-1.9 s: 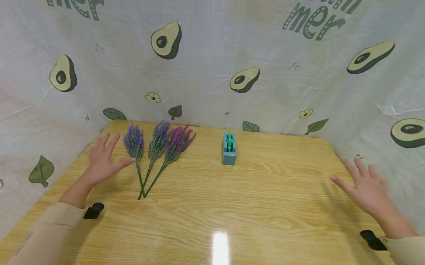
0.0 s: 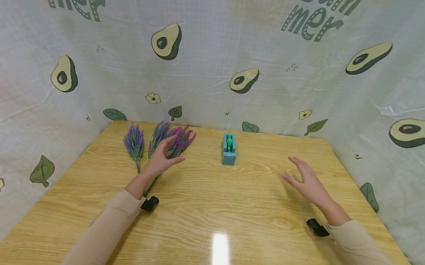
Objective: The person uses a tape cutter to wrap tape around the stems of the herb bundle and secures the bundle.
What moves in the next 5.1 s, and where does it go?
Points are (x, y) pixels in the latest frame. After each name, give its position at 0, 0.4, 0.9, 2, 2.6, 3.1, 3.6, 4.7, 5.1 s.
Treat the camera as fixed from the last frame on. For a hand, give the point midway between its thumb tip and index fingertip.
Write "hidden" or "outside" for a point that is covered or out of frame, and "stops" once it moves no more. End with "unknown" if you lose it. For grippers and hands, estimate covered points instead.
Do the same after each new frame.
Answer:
left hand: (180, 147) (189, 148) (199, 148) (217, 150) (224, 151) (228, 150) stops
right hand: (290, 167) (282, 167) (274, 165) (257, 163) (248, 159) (242, 157) (233, 154) (230, 153) (230, 153)

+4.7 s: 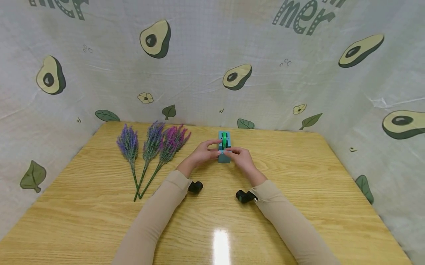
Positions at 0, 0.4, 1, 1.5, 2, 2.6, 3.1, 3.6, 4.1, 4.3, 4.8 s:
strip of clear tape: hidden hidden hidden hidden (226, 148) (226, 151) (226, 154) (227, 157) (227, 160) (227, 162) (227, 164)
right hand: (226, 151) (225, 151) (227, 147) (227, 148) (227, 151) (227, 156) (227, 161) (227, 167) (228, 173) (228, 176) (230, 181)

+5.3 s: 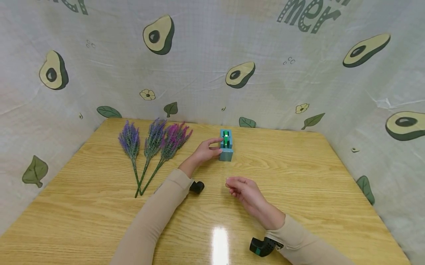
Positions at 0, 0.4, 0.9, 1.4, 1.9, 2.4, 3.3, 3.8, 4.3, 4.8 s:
left hand: (224, 145) (215, 143) (197, 143) (172, 143) (151, 150) (136, 160) (149, 170) (141, 167) (127, 162) (125, 161)

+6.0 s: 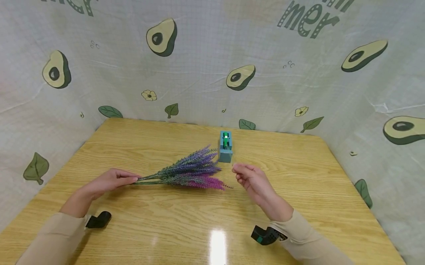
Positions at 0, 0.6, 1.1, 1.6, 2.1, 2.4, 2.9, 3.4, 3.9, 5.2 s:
bunch of purple lavender sprigs: (176, 175) (194, 181) (214, 180) (233, 177) (254, 176) (265, 178) (266, 182) (265, 183) (261, 183) (273, 180)
strip of clear tape: (230, 157) (232, 151) (232, 150) (232, 151) (230, 153) (230, 155) (227, 161) (227, 165) stops
left hand: (135, 180) (157, 182) (179, 180) (199, 176) (214, 174) (223, 176) (223, 177) (222, 182) (217, 178) (221, 181)
right hand: (235, 168) (239, 158) (239, 156) (238, 157) (234, 162) (234, 164) (230, 174) (228, 180) (226, 181) (225, 186)

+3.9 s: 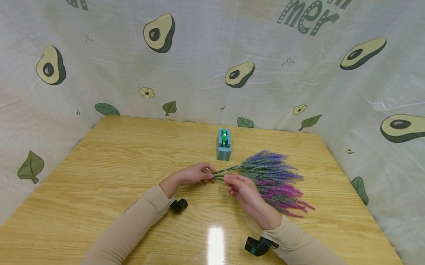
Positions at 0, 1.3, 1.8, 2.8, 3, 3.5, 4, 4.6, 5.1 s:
bunch of purple lavender sprigs: (260, 181) (272, 178) stops
left hand: (215, 177) (219, 179) (222, 179) (226, 179) (226, 177) (223, 179) (223, 180) (224, 176) (227, 173)
right hand: (225, 179) (224, 185) (221, 200) (231, 181) stops

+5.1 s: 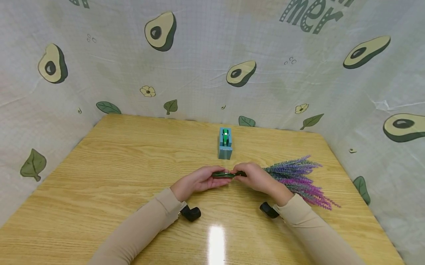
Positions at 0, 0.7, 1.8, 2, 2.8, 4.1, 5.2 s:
bunch of purple lavender sprigs: (274, 177) (275, 177) (274, 174) (274, 174) (274, 169) stops
left hand: (228, 172) (227, 171) (222, 171) (221, 170) (223, 169) (223, 166) (222, 163)

